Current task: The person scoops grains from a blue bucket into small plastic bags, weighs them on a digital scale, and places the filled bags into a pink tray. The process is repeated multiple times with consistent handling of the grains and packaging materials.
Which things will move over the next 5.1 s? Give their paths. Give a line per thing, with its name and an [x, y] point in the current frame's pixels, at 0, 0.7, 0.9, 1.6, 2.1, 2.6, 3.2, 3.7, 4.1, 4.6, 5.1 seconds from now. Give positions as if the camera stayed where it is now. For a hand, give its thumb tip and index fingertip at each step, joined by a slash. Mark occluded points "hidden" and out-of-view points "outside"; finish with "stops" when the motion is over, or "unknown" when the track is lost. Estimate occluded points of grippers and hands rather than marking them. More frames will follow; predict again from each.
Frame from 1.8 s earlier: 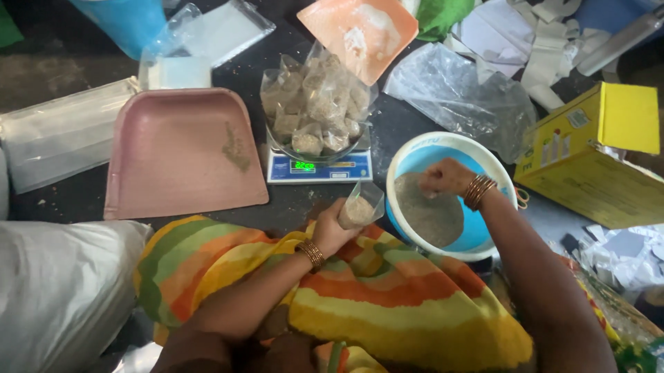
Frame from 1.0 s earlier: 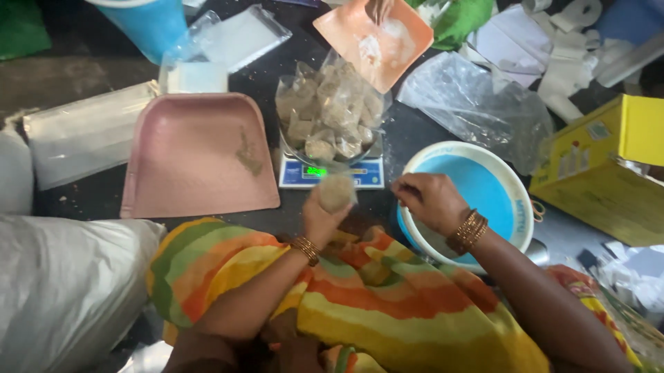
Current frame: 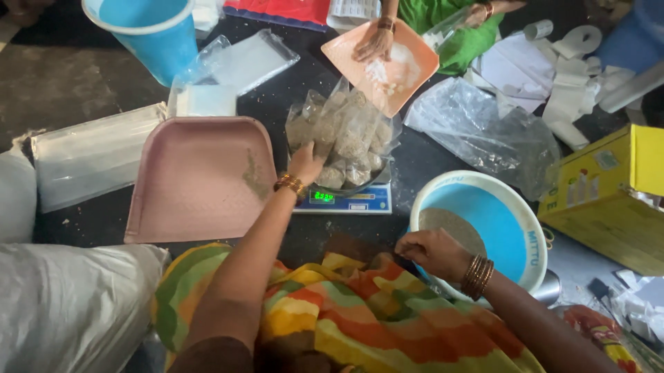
left hand: [320, 149]/[315, 133] [297, 156]/[284, 147] [298, 154]/[296, 146] [302, 157]/[298, 152] [301, 158]/[296, 151] [302, 159]/[295, 152] [303, 157]/[295, 152] [303, 158]/[295, 152] [302, 159]/[293, 153] [301, 156]/[295, 145] [296, 156]/[287, 144]
right hand: [406, 253]/[399, 250] [379, 202]/[393, 183] [377, 176]/[387, 175] [375, 160]/[378, 159] [376, 168]/[380, 165] [378, 170]/[383, 168] [375, 169]/[381, 166] [381, 172]/[383, 166] [376, 170]/[382, 169] [377, 167]/[384, 165] [373, 171]/[382, 166]

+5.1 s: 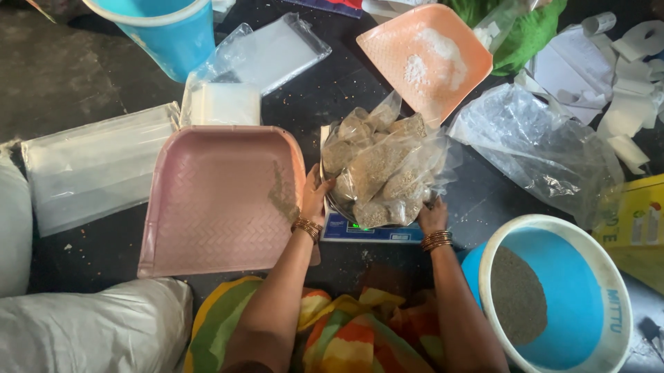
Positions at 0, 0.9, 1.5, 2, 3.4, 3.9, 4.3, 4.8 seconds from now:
round steel plate piled with filled grain bags: [380, 171] [348, 168] [307, 153] [274, 144] [231, 140] [233, 141] [232, 137] [235, 131]
left hand: [333, 177]/[321, 159] [294, 178]/[287, 156] [243, 177]/[235, 152] [207, 178]/[195, 151] [168, 189]/[152, 162] [168, 184]/[155, 161] [165, 181]/[156, 159] [160, 184]/[164, 164]
right hand: [417, 193]/[426, 187] [386, 203]/[397, 197] [368, 192]/[374, 181] [344, 176]/[346, 161] [316, 160]/[316, 157] [317, 159]/[317, 153] [317, 153]/[318, 150] [319, 147]/[321, 143]

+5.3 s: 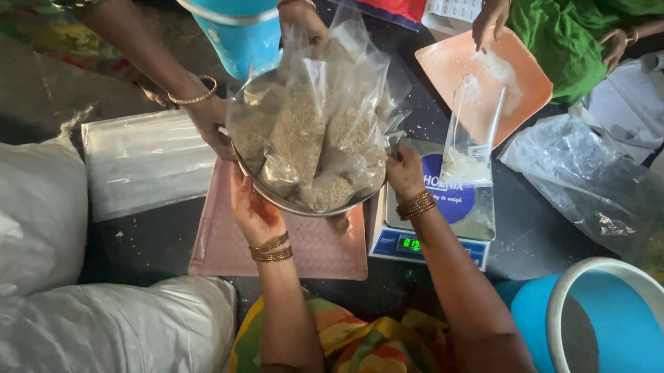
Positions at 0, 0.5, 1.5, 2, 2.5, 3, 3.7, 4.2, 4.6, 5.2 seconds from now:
round steel plate piled with filled grain bags: [311, 133] [280, 73] hidden hidden hidden hidden hidden hidden hidden hidden
pink plastic scoop tray: [280, 211] [280, 211] [280, 211] [278, 205] [279, 206] [284, 180] [387, 326] [476, 314] outside outside
blue MITTU bucket with white rim: [612, 334] [612, 334] [612, 334] [612, 334] [612, 334] [612, 334] [612, 334] [610, 347] [592, 318] [586, 316]
left hand: [245, 180]/[237, 153] [255, 180]/[251, 155] [269, 179]/[268, 158] [281, 176]/[280, 160] [281, 175]/[279, 162] [305, 214]/[305, 199] [263, 349]/[268, 320] [362, 369]/[360, 317] [515, 369]/[538, 314] outside/[565, 359]
right hand: [387, 155]/[386, 152] [373, 79]/[369, 78] [356, 256]/[371, 245] [337, 261]/[334, 267] [342, 264]/[339, 262] [379, 243]/[377, 238] [500, 334]/[493, 342] [611, 311]/[612, 288] [636, 349]/[636, 336] [640, 341]/[637, 324]

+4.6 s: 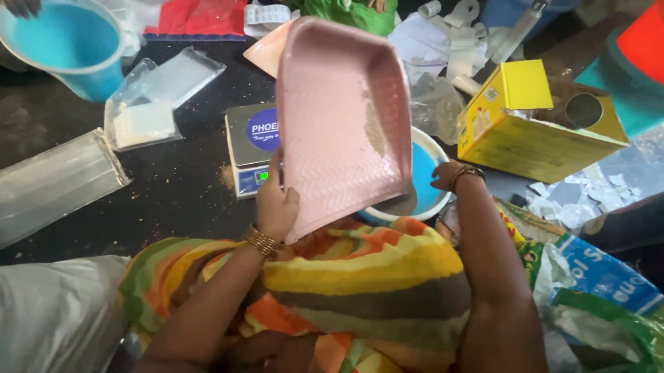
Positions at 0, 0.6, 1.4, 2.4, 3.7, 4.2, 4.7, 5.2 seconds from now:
pink plastic scoop tray: [342, 130] [348, 118] [139, 188] [282, 233] [309, 238] [311, 237] [313, 243] [304, 240]
blue MITTU bucket with white rim: [407, 176] [403, 177] [396, 171] [417, 165] stops
clear plastic packet of small empty bags: [142, 118] [142, 118] [142, 118] [142, 118] [142, 118] [142, 118] [134, 116] [149, 158]
left hand: [287, 190]/[273, 145] [291, 194]/[275, 153] [121, 251]/[90, 225] [232, 257]/[229, 241] [210, 174]/[202, 159] [190, 144]/[180, 128] [198, 154]/[175, 139] [161, 202]/[144, 198]
right hand: [426, 178]/[429, 172] [429, 173]/[429, 166] [365, 185]/[341, 182] [392, 177]/[395, 176] [375, 224]/[364, 219] [399, 249]/[391, 241] [399, 253]/[390, 246] [384, 243]/[371, 234]

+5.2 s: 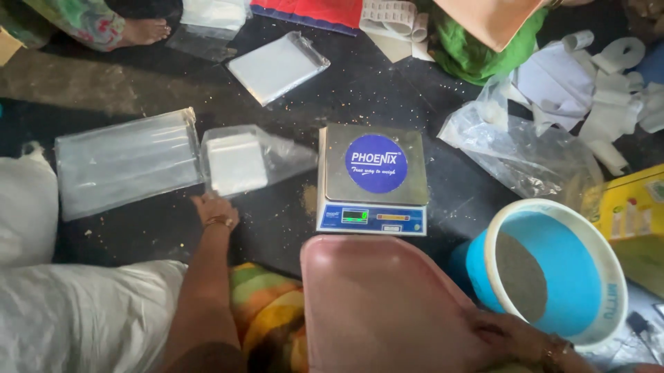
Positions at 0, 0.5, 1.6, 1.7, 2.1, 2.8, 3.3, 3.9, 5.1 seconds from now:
pink plastic scoop tray: [386, 309] [379, 310] [384, 328] stops
clear plastic packet of small empty bags: [239, 162] [234, 189] [280, 345] outside outside hidden outside outside hidden
left hand: [237, 208]/[220, 197] [298, 207]/[301, 203] [260, 258]/[255, 259] [248, 292]/[245, 294] outside outside outside outside outside
right hand: [482, 346]/[463, 323] [474, 332]/[459, 317] [530, 348]/[515, 325] outside outside outside outside outside outside

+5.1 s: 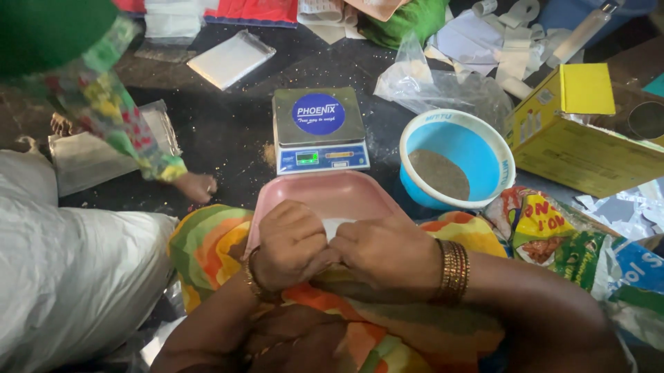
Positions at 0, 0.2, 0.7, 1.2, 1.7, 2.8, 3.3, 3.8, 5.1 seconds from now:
clear plastic packet of small empty bags: [334, 230] [331, 236] [341, 235] [345, 205] [360, 207] [364, 220] [364, 219] [359, 218] [192, 143]
left hand: [343, 257]/[320, 244] [328, 260]/[309, 251] [343, 257]/[318, 246] [348, 223]/[329, 223] [362, 232]/[342, 225] [401, 262]/[378, 246] [393, 260]/[368, 246] [374, 276]/[348, 255] [77, 34]/[95, 71]
right hand: [336, 284]/[350, 263] [330, 291]/[328, 279] [360, 248]/[343, 233] [345, 241]/[343, 231] [316, 264]/[325, 263] [333, 264]/[328, 257] [334, 260]/[330, 255] [322, 252]/[318, 248] [396, 120]/[388, 113]

